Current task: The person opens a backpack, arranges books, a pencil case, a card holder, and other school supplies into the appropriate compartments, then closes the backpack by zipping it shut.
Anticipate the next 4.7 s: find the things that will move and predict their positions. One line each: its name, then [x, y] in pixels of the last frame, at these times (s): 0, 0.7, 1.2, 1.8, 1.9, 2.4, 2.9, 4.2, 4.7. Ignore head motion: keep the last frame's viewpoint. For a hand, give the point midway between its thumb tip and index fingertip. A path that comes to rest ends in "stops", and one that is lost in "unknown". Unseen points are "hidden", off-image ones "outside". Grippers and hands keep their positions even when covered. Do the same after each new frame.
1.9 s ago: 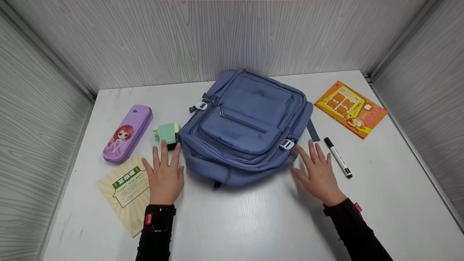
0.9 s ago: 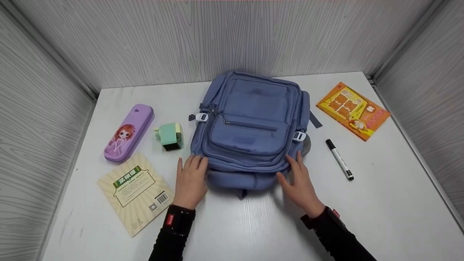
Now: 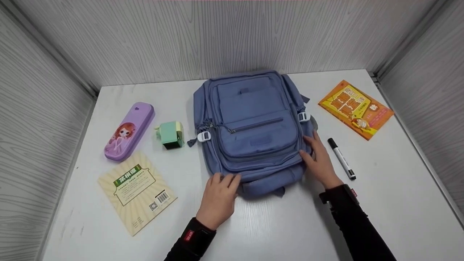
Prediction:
left hand: [235, 180] [205, 139] [209, 142] [223, 160] [226, 163] [241, 169] [231, 163] stops
right hand: [299, 140] [247, 181] [257, 178] [298, 162] [302, 158] [310, 142] [309, 141] [245, 182] [259, 179]

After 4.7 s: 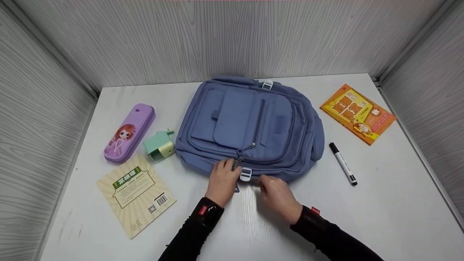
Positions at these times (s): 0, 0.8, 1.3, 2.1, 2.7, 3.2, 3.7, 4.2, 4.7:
left hand: [233, 166] [226, 170] [216, 164] [215, 161] [279, 175] [273, 176] [263, 182] [241, 182] [213, 174]
right hand: [259, 183] [303, 180] [310, 170] [311, 163] [307, 164] [306, 163] [312, 155] [315, 149] [318, 148]

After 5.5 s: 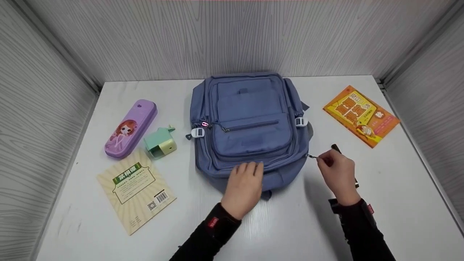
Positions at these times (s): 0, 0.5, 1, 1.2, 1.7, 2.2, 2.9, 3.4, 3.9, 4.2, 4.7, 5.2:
left hand: [258, 169] [280, 162] [279, 169] [273, 172] [268, 178] [267, 180] [266, 180] [176, 148] [153, 166] [151, 171] [146, 175] [145, 174]
right hand: [316, 155] [313, 157] [315, 155] [315, 152] [312, 131] [308, 119] [305, 122] [290, 136] [274, 153] [271, 158] [269, 159] [270, 162]

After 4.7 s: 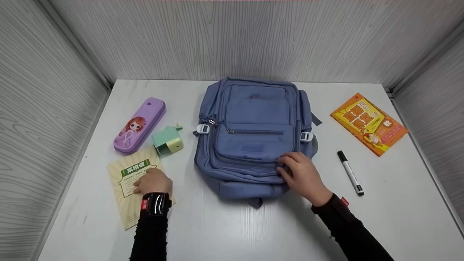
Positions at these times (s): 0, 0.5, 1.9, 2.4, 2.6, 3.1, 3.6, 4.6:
cream and green illustrated book: [138, 186] [137, 186] [170, 166] [195, 162] [197, 164] [191, 179] [192, 177] [203, 190]
left hand: [152, 171] [151, 171] [144, 174] [167, 165] [168, 168] [159, 186] [161, 184] [167, 192]
right hand: [275, 162] [275, 164] [271, 157] [273, 147] [274, 145] [279, 116] [272, 144] [280, 122]

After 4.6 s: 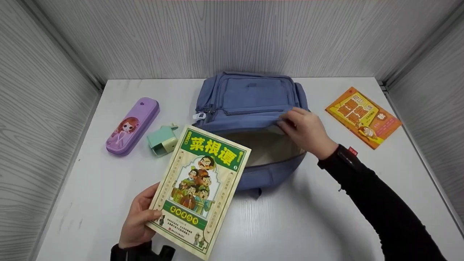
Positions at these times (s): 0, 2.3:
right hand: [276, 119] [277, 89]

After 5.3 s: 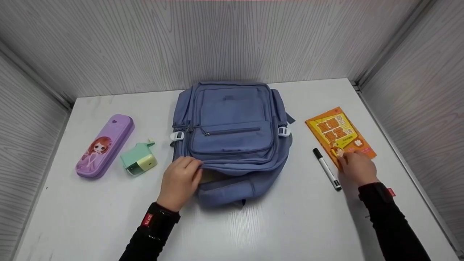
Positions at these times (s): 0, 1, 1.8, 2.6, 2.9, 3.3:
orange booklet: [339, 138] [339, 147] [338, 149] [340, 147] [344, 145] [349, 142]
left hand: [198, 162] [199, 162] [198, 148] [195, 127] [194, 120] [195, 105]
right hand: [337, 156] [353, 152] [356, 158] [364, 153] [368, 151] [375, 139]

